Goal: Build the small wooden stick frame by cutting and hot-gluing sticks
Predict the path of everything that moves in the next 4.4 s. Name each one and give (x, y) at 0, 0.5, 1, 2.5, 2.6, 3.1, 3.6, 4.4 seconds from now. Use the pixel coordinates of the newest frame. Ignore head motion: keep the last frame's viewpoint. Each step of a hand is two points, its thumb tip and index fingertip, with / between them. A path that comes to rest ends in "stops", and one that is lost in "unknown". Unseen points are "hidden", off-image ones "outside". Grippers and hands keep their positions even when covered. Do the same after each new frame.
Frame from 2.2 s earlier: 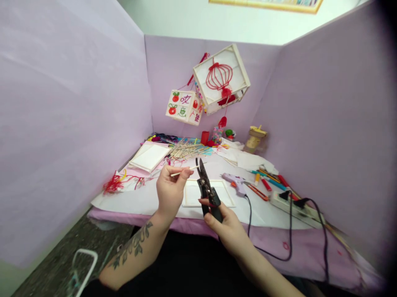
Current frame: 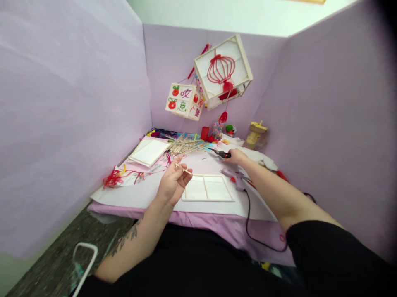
lilac hot glue gun: (234, 177) (236, 176) (242, 169) (200, 192) (200, 191) (201, 192) (206, 192) (214, 193)
short wooden stick: (184, 169) (177, 174) (182, 191) stops
left hand: (185, 163)/(182, 161) (180, 169)/(178, 170) (184, 196)/(187, 194) (179, 194)/(184, 191) (178, 195)/(183, 191) (179, 194)/(183, 191) stops
right hand: (224, 160)/(229, 156) (233, 177)/(243, 186) (238, 171)/(240, 177) (199, 200)/(206, 205) stops

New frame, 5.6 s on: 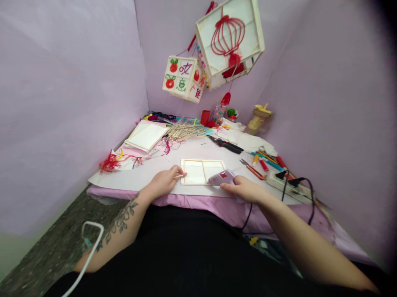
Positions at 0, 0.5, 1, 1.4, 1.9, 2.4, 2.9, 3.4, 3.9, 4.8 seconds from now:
lilac hot glue gun: (222, 177) (248, 164) (243, 162) stops
short wooden stick: (179, 176) (179, 175) (176, 169) (184, 178) (194, 189) (193, 180) stops
left hand: (181, 176)/(182, 175) (179, 176)/(181, 174) (178, 171)/(181, 171) (197, 179)/(197, 180) (183, 177)/(184, 177) (181, 182)/(182, 180) (182, 182)/(184, 181) (182, 184)/(189, 178) stops
right hand: (220, 185)/(230, 191) (247, 161)/(242, 172) unknown

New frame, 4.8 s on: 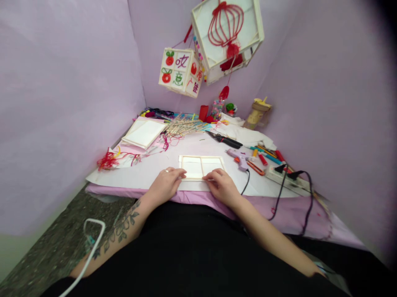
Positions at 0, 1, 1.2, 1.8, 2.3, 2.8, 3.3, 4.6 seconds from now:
left hand: (180, 180)/(186, 173) (180, 179)/(186, 176) (180, 179)/(186, 177) (181, 179)/(186, 179) (181, 179)/(185, 180) (182, 179)/(186, 180) (182, 179)/(185, 180) (187, 187)/(188, 180)
right hand: (209, 180)/(205, 180) (208, 181)/(203, 180) (211, 180)/(206, 176) (206, 180)/(200, 180) (206, 180)/(200, 181) (205, 180)/(201, 182) (213, 178)/(208, 174) (202, 183)/(196, 181)

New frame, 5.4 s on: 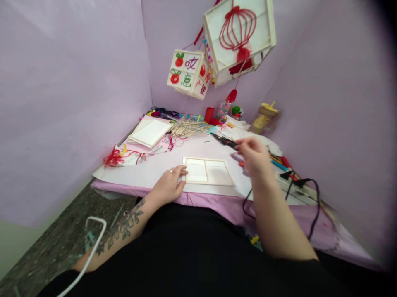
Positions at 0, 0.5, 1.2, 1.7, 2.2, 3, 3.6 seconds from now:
left hand: (183, 182)/(186, 169) (183, 178)/(186, 171) (191, 168)/(192, 160) (230, 196)/(232, 190) (165, 140)/(170, 136) (134, 162)/(134, 155) (189, 190)/(191, 184)

